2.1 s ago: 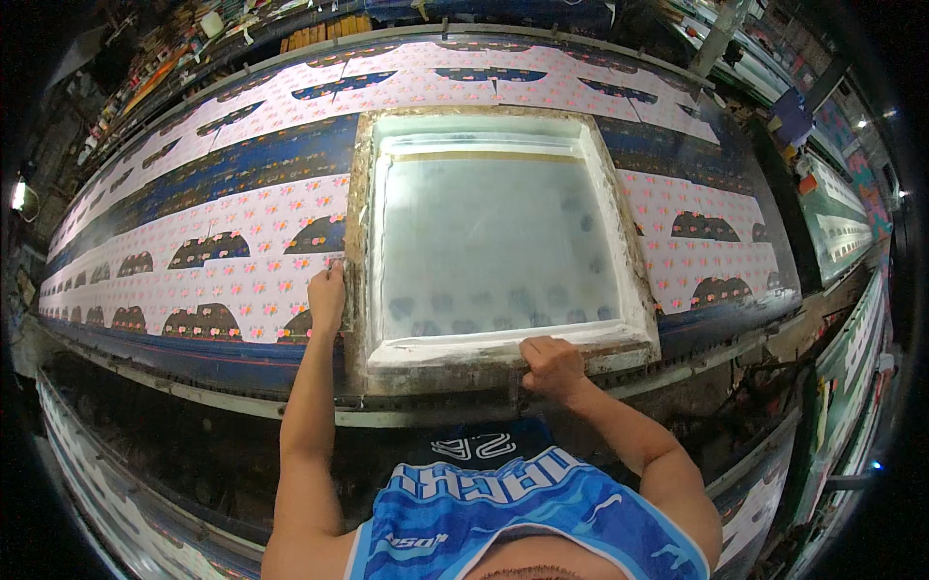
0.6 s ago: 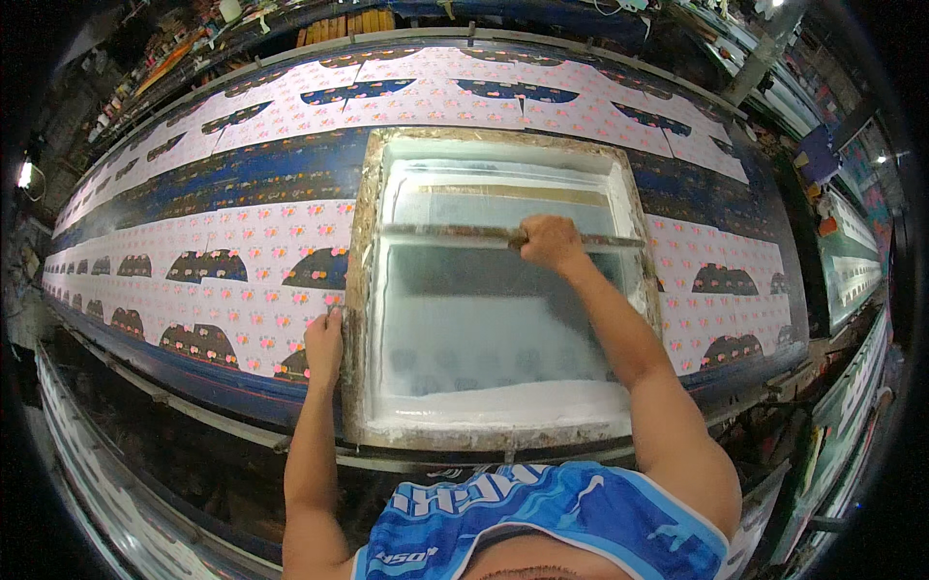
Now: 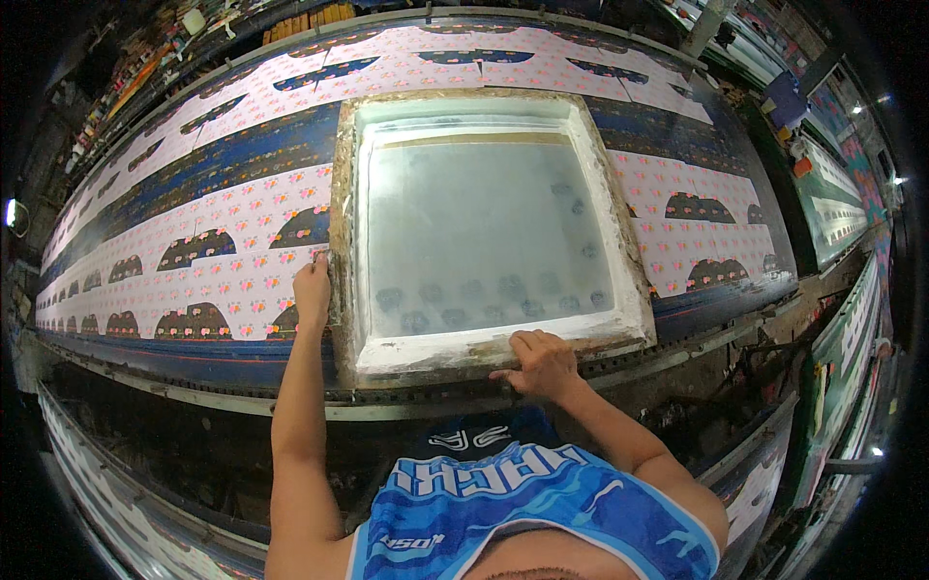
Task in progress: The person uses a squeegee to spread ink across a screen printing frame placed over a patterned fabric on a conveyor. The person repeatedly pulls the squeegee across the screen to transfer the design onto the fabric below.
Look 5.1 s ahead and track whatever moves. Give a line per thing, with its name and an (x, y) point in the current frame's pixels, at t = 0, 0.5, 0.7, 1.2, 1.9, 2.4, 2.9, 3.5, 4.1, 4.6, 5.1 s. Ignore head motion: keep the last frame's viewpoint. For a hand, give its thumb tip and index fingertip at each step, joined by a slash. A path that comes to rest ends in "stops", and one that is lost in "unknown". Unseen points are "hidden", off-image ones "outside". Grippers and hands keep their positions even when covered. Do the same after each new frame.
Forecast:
wooden screen printing frame: (486, 235) (486, 228) (488, 225) (503, 226) (662, 213) (703, 212) (726, 217) stops
long wooden squeegee: (501, 360) (503, 353) (506, 349) (523, 355) (682, 319) (721, 303) (742, 298) (746, 296) (755, 293) (754, 279) (746, 258)
left hand: (321, 255)/(323, 276) (314, 253)/(316, 277) (313, 256)/(315, 278) (308, 241)/(314, 262) (497, 212)/(493, 231) (592, 202)/(589, 218) (656, 228)/(653, 243) (672, 228)/(662, 243) stops
right hand: (503, 367)/(519, 348) (625, 265)/(638, 264) (620, 270)/(634, 274) (632, 269)/(644, 275) (734, 250)/(738, 260) (754, 244)/(758, 252) (765, 251)/(769, 256) (767, 252)/(770, 257) (770, 285)/(768, 270) (758, 285)/(758, 279) (751, 267)/(750, 259)

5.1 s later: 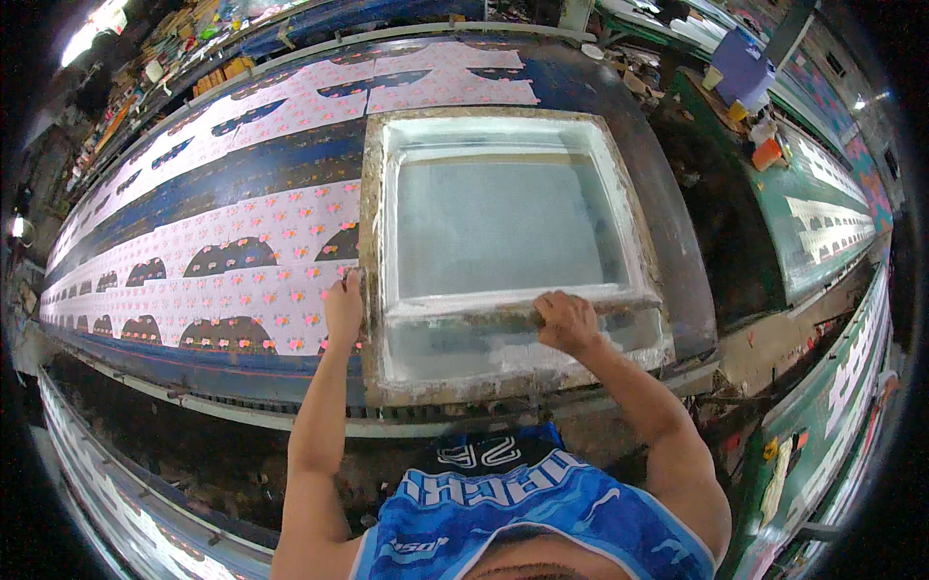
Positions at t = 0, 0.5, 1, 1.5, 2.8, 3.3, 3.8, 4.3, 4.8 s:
wooden screen printing frame: (508, 249) (500, 241) (499, 239) (497, 238) (510, 251) (510, 247) (491, 235) (340, 354) outside
long wooden squeegee: (523, 309) (502, 164) (504, 159) (491, 155) (527, 368) (523, 364) (516, 364) (489, 462) outside
left hand: (355, 271)/(351, 290) (346, 285)/(347, 303) (347, 283)/(349, 301) (348, 282)/(347, 302) (352, 267)/(348, 283) (344, 272)/(341, 287) (322, 278)/(327, 294) (221, 478)/(240, 482) unknown
right hand: (547, 322)/(545, 310) (510, 173)/(514, 162) (514, 164)/(520, 156) (494, 163)/(499, 151) (558, 373)/(552, 360) (645, 285)/(656, 296) (650, 276)/(663, 279) (618, 239)/(640, 231) (714, 393)/(735, 333)

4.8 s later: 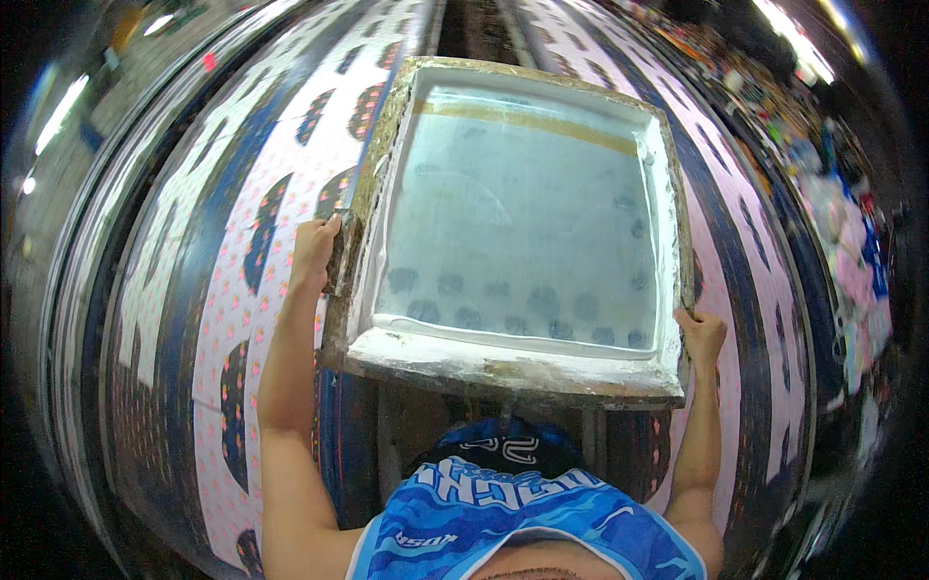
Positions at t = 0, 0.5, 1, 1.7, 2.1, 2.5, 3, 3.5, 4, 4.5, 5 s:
wooden screen printing frame: (520, 225) (372, 281) (312, 269) (262, 343) (281, 349) (285, 348) (292, 344) stops
long wooden squeegee: (511, 371) (476, 403) (462, 354) (382, 373) (403, 371) (405, 367) (409, 364) (400, 361) (312, 344) (237, 325) (228, 321)
left hand: (337, 214)/(341, 237) (238, 388)/(254, 407) (235, 439)/(254, 439) (255, 508)/(278, 520) (285, 505)/(303, 521) (289, 502)/(310, 512) (292, 499)/(314, 503) (291, 496)/(312, 499) (294, 497)/(315, 502) (303, 501)/(323, 508) (306, 504)/(326, 511)
right hand: (677, 312)/(691, 326) (607, 233)/(625, 227) (498, 138)/(527, 127) (349, 211)/(368, 192) (363, 216)/(382, 197) (366, 217)/(382, 199) (360, 232)/(366, 210) (399, 347)/(388, 343) (310, 332)/(305, 327) (235, 324)/(233, 310) (225, 321)/(223, 307)

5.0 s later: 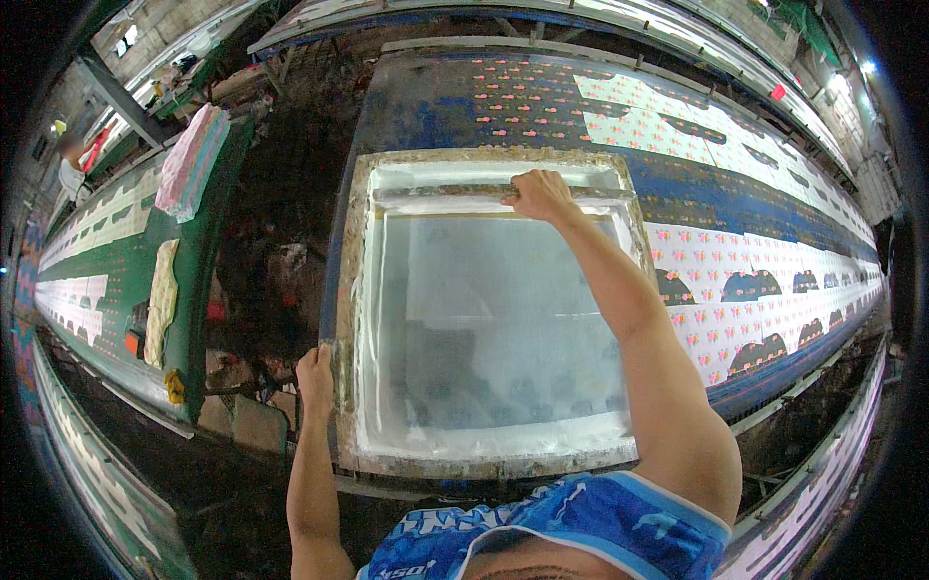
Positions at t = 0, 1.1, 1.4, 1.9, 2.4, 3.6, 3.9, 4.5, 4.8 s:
wooden screen printing frame: (496, 304) (503, 318) (503, 323) (509, 330) (558, 311) (758, 295) stops
long wooden squeegee: (501, 194) (505, 432) (508, 448) (506, 444) (541, 439) (750, 387) (755, 378) stops
left hand: (322, 347)/(321, 367) (325, 333)/(328, 356) (325, 331)/(326, 357) (323, 331)/(322, 357) (323, 313)/(315, 340) (668, 307)/(665, 322) (680, 314)/(680, 335) (680, 321)/(675, 334) (687, 319)/(678, 332)
right hand: (506, 205)/(519, 194) (520, 447)/(527, 439) (509, 472)/(523, 454) (645, 371)/(661, 372) (679, 353)/(692, 362) (796, 324)/(798, 330) stops

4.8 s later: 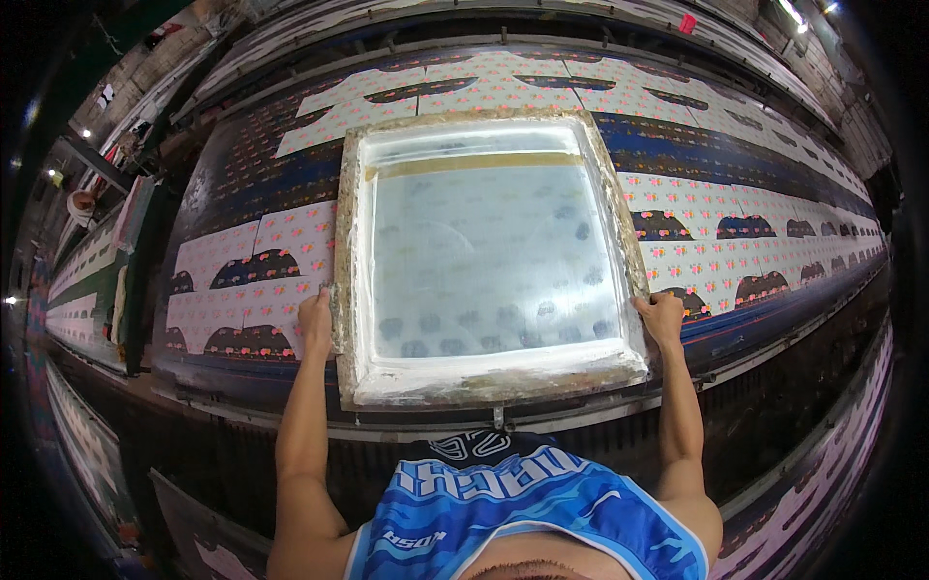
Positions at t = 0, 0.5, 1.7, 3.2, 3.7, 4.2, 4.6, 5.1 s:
wooden screen printing frame: (488, 258) (487, 263) (482, 258) (488, 265) (487, 267) (489, 261) (508, 253) (652, 240)
long wooden squeegee: (499, 381) (495, 385) (477, 185) (500, 355) (501, 382) (504, 378) (522, 378) (682, 360)
left hand: (323, 290)/(329, 307) (328, 291)/(329, 305) (330, 300)/(334, 313) (333, 284)/(336, 297) (325, 285)/(330, 304) (322, 286)/(328, 304) (316, 267)/(324, 282) (437, 253)/(450, 274)
right hand: (634, 300)/(651, 309) (600, 322)/(618, 302) (493, 196)/(494, 182) (523, 375)/(526, 356) (598, 317)/(612, 308) (629, 298)/(645, 306) (647, 290)/(660, 300) (744, 271)/(751, 281)

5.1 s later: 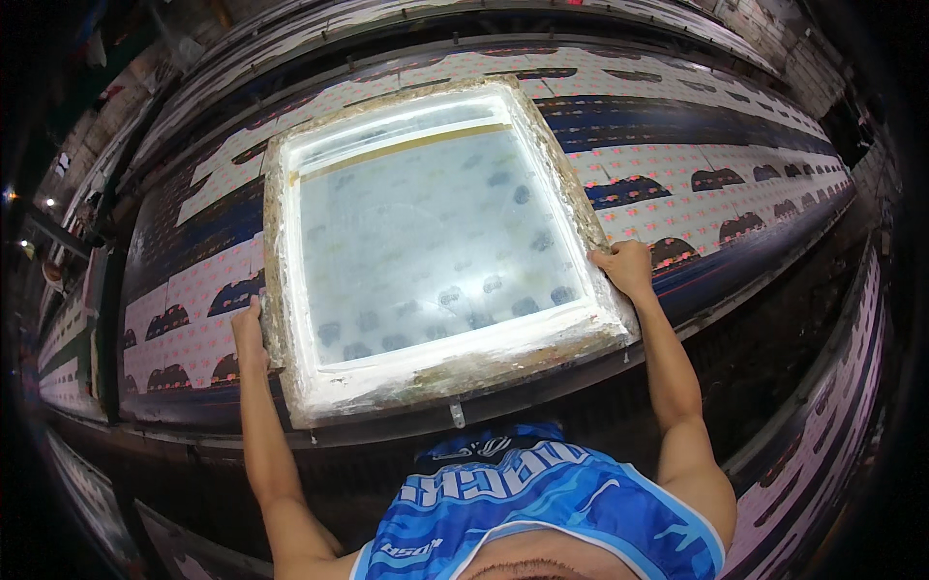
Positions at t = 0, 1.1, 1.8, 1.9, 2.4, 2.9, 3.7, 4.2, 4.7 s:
wooden screen printing frame: (433, 249) (613, 206) (634, 204) (633, 205) (612, 216) stops
long wooden squeegee: (464, 376) (654, 301) (672, 293) (671, 292) (667, 294) (664, 287) (591, 143) (593, 139) (655, 269)
left hand: (252, 298)/(265, 312) (464, 252)/(476, 272) (500, 248)/(504, 268) (500, 247)/(503, 269) (500, 248)/(497, 268) (511, 243)/(511, 266) (512, 257)/(513, 281) (512, 259)/(514, 283) (510, 250)/(511, 272)
right hand: (590, 256)/(611, 265) (699, 227)/(706, 231) (712, 227)/(717, 228) (711, 228)/(716, 229) (704, 252)/(705, 232) (681, 287)/(680, 277) (599, 148)/(603, 142) (600, 147)/(604, 139) (670, 268)/(668, 260)

